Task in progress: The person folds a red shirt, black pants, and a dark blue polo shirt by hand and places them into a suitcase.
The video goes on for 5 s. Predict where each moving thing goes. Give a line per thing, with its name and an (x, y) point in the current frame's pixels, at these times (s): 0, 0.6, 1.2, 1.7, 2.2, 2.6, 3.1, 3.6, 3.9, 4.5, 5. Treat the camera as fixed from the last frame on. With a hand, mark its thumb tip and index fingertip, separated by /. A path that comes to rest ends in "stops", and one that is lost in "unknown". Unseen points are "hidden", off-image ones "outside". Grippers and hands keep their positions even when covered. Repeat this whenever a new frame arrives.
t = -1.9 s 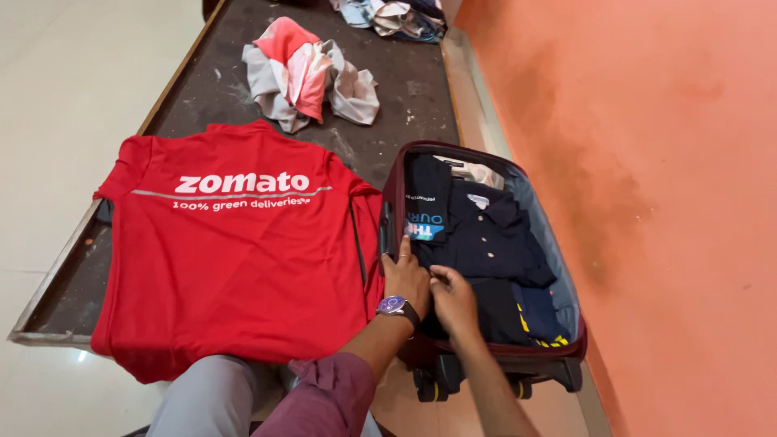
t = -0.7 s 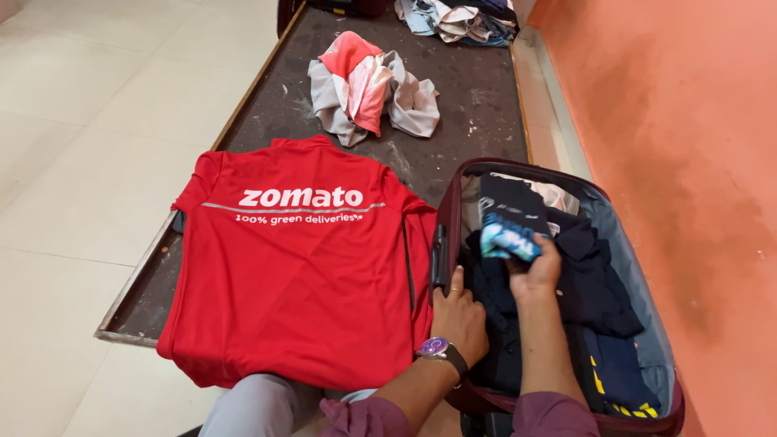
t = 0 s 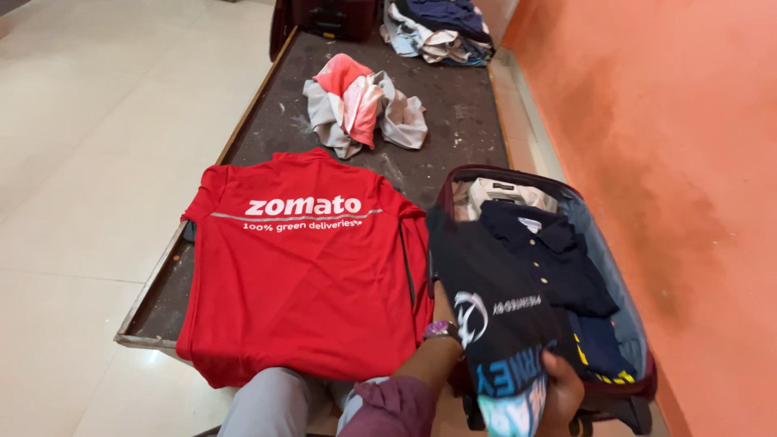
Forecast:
black T-shirt with blue and teal print: (500, 322) (336, 418) (304, 436) (290, 406) (308, 404) (305, 410) (302, 428) (300, 376) (287, 400) (296, 365) (322, 350)
left hand: (480, 328)/(464, 309) (275, 348)/(328, 354) (287, 407)/(291, 377) (295, 432)/(308, 371) outside/(307, 369) (296, 421)/(322, 418) outside/(320, 404) (237, 381)/(275, 363) (238, 378)/(276, 361) (244, 339)/(266, 329) (274, 359)/(264, 328)
right hand: (548, 356)/(520, 346) (399, 415)/(388, 374) (346, 411)/(334, 395) (319, 426)/(321, 386) (330, 410)/(319, 396) (335, 410)/(324, 397) (334, 413)/(323, 406) (391, 368)/(381, 353) (355, 406)/(354, 368) (371, 377)/(373, 331) (382, 381)/(394, 340)

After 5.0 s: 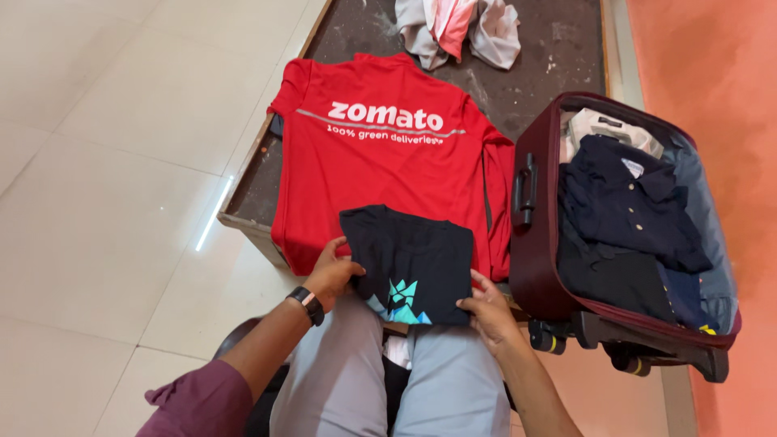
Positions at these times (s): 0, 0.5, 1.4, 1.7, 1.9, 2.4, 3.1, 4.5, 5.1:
black T-shirt with blue and teal print: (409, 267) (410, 280) (410, 277) (411, 278) (409, 277) (412, 273) (406, 354) (396, 357) (398, 351)
left hand: (362, 268)/(349, 240) (360, 256)/(340, 235) (360, 222)/(359, 221) (368, 232)/(360, 207) (373, 236)/(374, 210) (375, 216)/(383, 208) outside/(333, 410) (336, 303)/(352, 281) (352, 284)/(357, 272)
right hand: (459, 305)/(470, 270) (471, 294)/(481, 275) (471, 257)/(474, 246) (464, 260)/(473, 241) (459, 260)/(468, 234) (474, 250)/(472, 237) outside/(508, 426) (469, 343)/(470, 308) (476, 312)/(470, 303)

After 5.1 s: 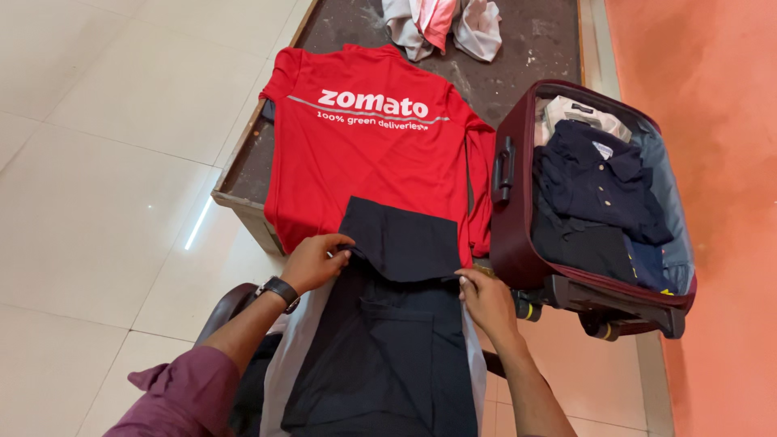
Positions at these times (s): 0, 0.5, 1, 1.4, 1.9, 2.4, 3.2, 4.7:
black T-shirt with blue and teal print: (391, 316) (395, 303) (396, 278) (393, 294) (396, 296) (405, 298) (405, 301) (397, 307)
left hand: (348, 253)/(352, 243) (375, 170)/(385, 179) (376, 254)/(367, 224) (361, 325)/(368, 278) (363, 312)/(369, 290) (365, 320)/(370, 294) (407, 401)/(410, 364) (319, 327)/(316, 323)
right hand: (463, 279)/(457, 272) (480, 209)/(475, 210) (470, 235)/(477, 220) (422, 316)/(431, 291) (429, 303)/(437, 306) (543, 314)/(541, 306) (523, 352)/(534, 331) (431, 311)/(430, 289)

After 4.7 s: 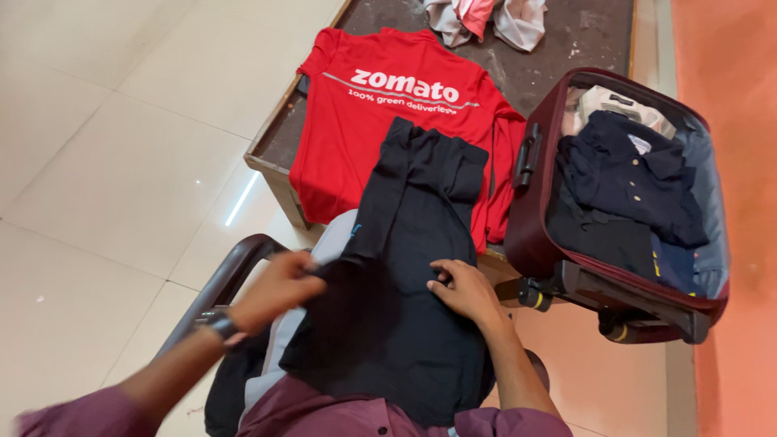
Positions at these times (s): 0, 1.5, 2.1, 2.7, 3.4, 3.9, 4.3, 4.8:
black T-shirt with blue and teal print: (398, 279) (401, 241) (409, 240) (399, 235) (408, 223) (392, 221) (398, 236) (400, 244)
left hand: (319, 285)/(317, 282) (382, 263)/(385, 231) (380, 267)/(385, 235) (381, 271)/(385, 238) (383, 268)/(385, 248) (380, 272)/(385, 239) stops
right hand: (432, 288)/(434, 267) (428, 240)/(431, 232) (489, 216)/(507, 217) (388, 171)/(392, 163) (372, 145)/(398, 135) (383, 193)/(391, 172) (477, 214)/(492, 204) (475, 269)/(485, 253)

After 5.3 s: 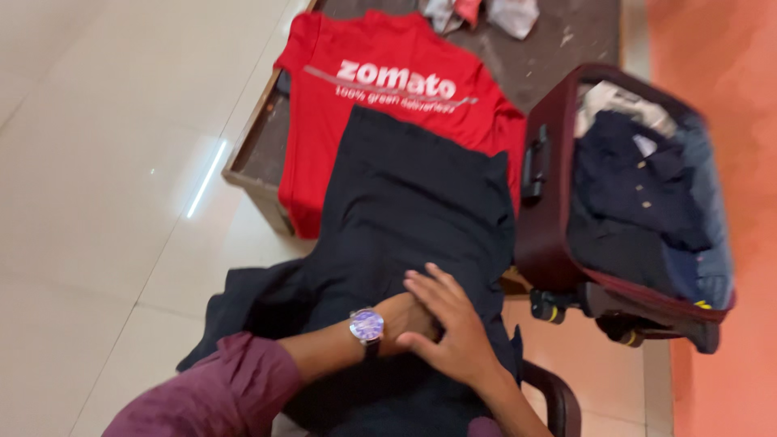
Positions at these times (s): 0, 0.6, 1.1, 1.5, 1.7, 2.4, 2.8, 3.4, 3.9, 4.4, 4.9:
black T-shirt with blue and teal print: (401, 267) (401, 267) (401, 267) (401, 267) (401, 267) (401, 267) (401, 267) (403, 285) (409, 282) (407, 255) (413, 255)
left hand: (434, 334)/(432, 328) (416, 349)/(416, 341) (415, 355)/(417, 345) (414, 360)/(416, 347) (413, 361)/(416, 349) (415, 366)/(420, 350) (416, 366)/(422, 348) outside/(383, 388) (387, 329)/(397, 331) (379, 357)/(372, 346) (365, 281)/(383, 285)
right hand: (400, 340)/(411, 283) (372, 355)/(378, 295) (370, 356)/(378, 299) (370, 358)/(377, 303) (367, 364)/(376, 305) (351, 369)/(367, 312) (362, 377)/(369, 308) (402, 398)/(399, 360) (396, 403)/(410, 361) (515, 294)/(506, 264) (457, 292)/(441, 284)

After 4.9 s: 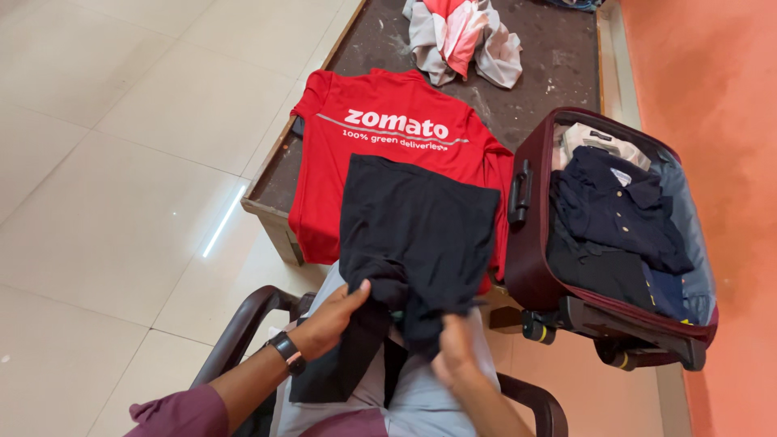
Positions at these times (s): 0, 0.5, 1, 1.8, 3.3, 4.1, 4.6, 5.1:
black T-shirt with blue and teal print: (407, 261) (393, 307) (390, 344) (407, 315) (426, 331) (441, 241) (445, 144) (418, 252)
left hand: (365, 283)/(381, 290) (381, 311)/(395, 307) (364, 369)/(384, 360) (344, 277)/(345, 266) (396, 360)/(407, 344) (303, 117)/(311, 101) (272, 20)/outside (230, 228)/(226, 238)
right hand: (451, 301)/(436, 295) (430, 353)/(390, 364) (473, 288)/(444, 287) (530, 273)/(511, 263) (515, 287)/(521, 280) (576, 249)/(593, 242) (664, 168)/(675, 187) (666, 306)/(658, 290)

